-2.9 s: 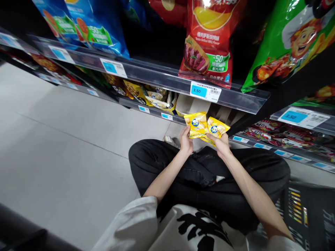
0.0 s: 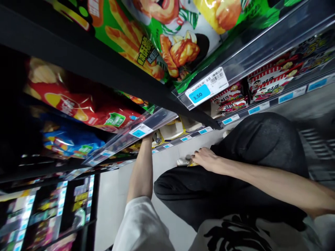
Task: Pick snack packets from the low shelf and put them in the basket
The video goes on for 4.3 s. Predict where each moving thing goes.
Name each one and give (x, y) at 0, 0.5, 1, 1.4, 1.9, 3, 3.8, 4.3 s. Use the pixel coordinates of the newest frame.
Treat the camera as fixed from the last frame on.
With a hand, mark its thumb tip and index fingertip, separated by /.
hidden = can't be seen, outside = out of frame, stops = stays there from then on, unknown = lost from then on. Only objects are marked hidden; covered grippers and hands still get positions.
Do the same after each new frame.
small yellow snack packet: (193, 164) (194, 171) (195, 167) (193, 156) (192, 141) (184, 141) stops
right hand: (202, 163)/(196, 161) (203, 165)/(200, 168) (202, 165)/(199, 166) (196, 157)/(195, 154) (187, 136)/(193, 139) (182, 139)/(189, 137) (184, 135)/(191, 140) (185, 134)/(191, 138)

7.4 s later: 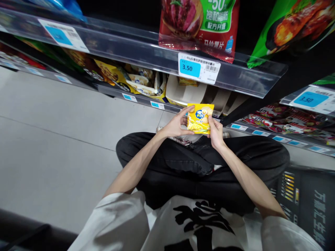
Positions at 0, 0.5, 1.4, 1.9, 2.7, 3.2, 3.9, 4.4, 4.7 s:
small yellow snack packet: (199, 118) (200, 118) (200, 118) (200, 118) (199, 118) (194, 122) (190, 127) stops
left hand: (194, 136)/(195, 105) (194, 135)/(195, 104) (194, 135)/(194, 105) (194, 135)/(195, 106) (193, 129)/(194, 104) (186, 111)/(185, 106) (189, 112)/(188, 109) (191, 116)/(190, 112) (190, 116)/(190, 112)
right hand: (209, 115)/(203, 121) (209, 115)/(205, 123) (209, 115)/(203, 121) (209, 114)/(203, 122) (208, 115)/(203, 123) (201, 121)/(201, 130) (190, 133)/(196, 138) (189, 136)/(196, 141) (189, 137)/(196, 141)

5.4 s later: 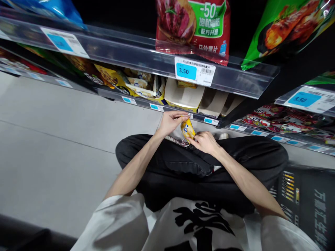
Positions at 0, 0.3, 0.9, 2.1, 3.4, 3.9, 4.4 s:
small yellow snack packet: (188, 129) (188, 129) (188, 129) (188, 128) (193, 136) hidden hidden
left hand: (189, 118)/(188, 114) (189, 118)/(188, 114) (189, 117)/(188, 114) (189, 118)/(190, 115) (189, 129)/(195, 125) unknown
right hand: (188, 139)/(195, 142) (188, 139)/(195, 142) (188, 138)/(195, 141) (190, 135)/(195, 139) (194, 138)/(201, 145) (211, 148)/(210, 142) (213, 143)/(213, 138)

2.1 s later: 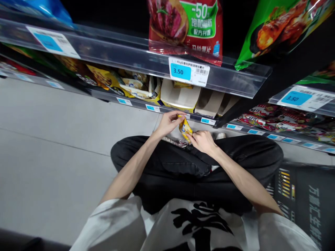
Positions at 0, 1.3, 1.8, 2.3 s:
small yellow snack packet: (185, 129) (190, 137) hidden hidden
left hand: (186, 118)/(186, 115) (186, 130)/(192, 125) unknown
right hand: (187, 135)/(193, 139) (191, 138)/(199, 145) (208, 148)/(207, 142) (210, 143)/(210, 138)

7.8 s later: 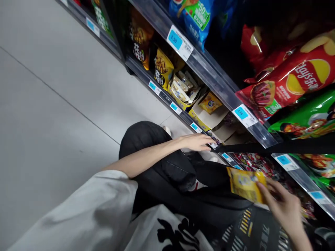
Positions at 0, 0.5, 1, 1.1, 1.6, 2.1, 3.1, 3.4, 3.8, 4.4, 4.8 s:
small yellow snack packet: (246, 185) (211, 142) (209, 148) (207, 149) (209, 147) (216, 146) (213, 148) stops
left hand: (210, 150)/(216, 144) (210, 156)/(216, 147) (202, 157)/(202, 156) (200, 159)/(202, 156) (204, 155)/(204, 155) (211, 148)/(207, 155) (204, 155)/(200, 156) (201, 157)/(200, 156) (199, 159)/(200, 156) (199, 160)/(199, 158) (200, 161)/(199, 160)
right hand: (250, 181)/(251, 174) (220, 140)/(217, 138) (221, 144)/(216, 146) (218, 146)/(214, 145) (219, 143)/(214, 144) (228, 142)/(224, 141) (221, 142)/(217, 143) stops

